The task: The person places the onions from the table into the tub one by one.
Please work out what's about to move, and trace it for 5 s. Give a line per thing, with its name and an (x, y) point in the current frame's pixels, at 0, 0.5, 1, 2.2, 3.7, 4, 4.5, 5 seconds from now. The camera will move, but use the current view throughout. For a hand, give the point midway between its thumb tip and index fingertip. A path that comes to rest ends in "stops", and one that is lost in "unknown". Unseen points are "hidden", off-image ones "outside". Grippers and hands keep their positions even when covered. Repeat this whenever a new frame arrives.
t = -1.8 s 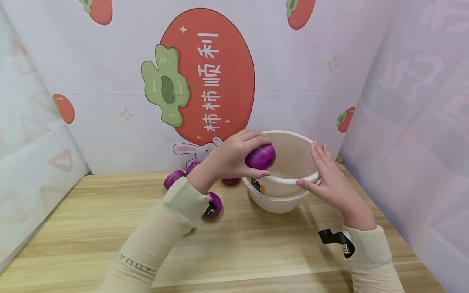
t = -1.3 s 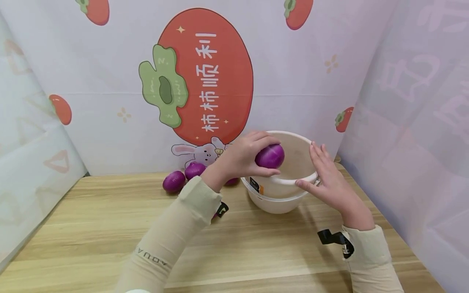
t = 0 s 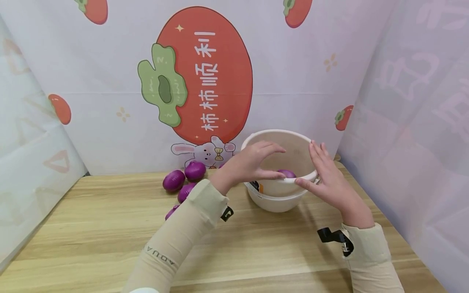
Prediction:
left hand: (286, 166) (272, 166) (271, 168) (252, 172) (212, 190) unknown

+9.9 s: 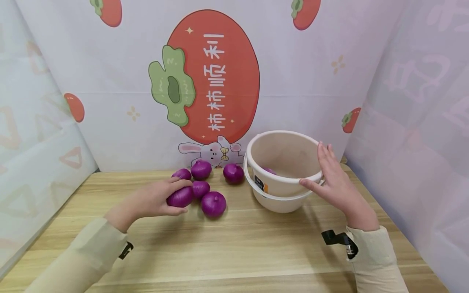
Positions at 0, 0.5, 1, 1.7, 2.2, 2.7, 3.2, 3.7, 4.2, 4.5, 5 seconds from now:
purple onion: (180, 196) (182, 188) (187, 181) (199, 175) (213, 170) (234, 159) (246, 149) (263, 151) (272, 154) (277, 160) (280, 163)
left hand: (189, 199) (191, 193) (196, 184) (208, 179) (223, 175) (246, 163) (257, 153) (274, 156) (283, 160) (286, 164) (290, 167)

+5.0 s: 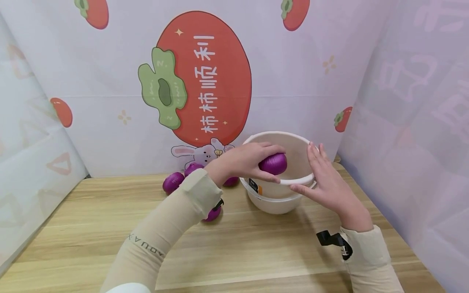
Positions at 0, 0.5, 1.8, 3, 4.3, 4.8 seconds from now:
left hand: (284, 168) (283, 169) (275, 164) (257, 166) unknown

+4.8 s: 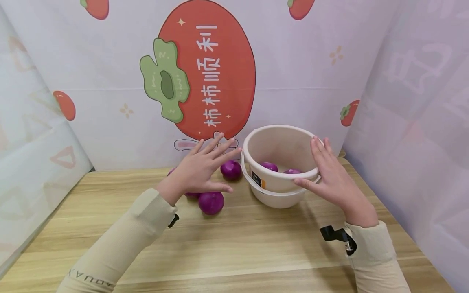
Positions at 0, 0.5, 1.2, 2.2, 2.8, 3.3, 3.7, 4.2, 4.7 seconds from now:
left hand: (237, 170) (233, 176) (233, 189) (229, 202) (226, 204) (223, 206) (221, 209) stops

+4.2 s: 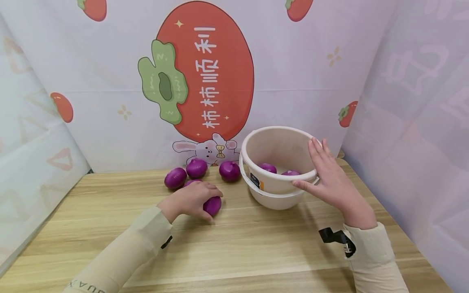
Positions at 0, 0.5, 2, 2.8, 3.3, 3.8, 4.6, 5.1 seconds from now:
purple onion: (210, 204) (211, 204) (208, 201) (203, 198) (201, 191) (201, 184) (203, 177) (209, 171)
left hand: (217, 211) (219, 211) (215, 206) (210, 203) (210, 197) (210, 189) (212, 181) (219, 176)

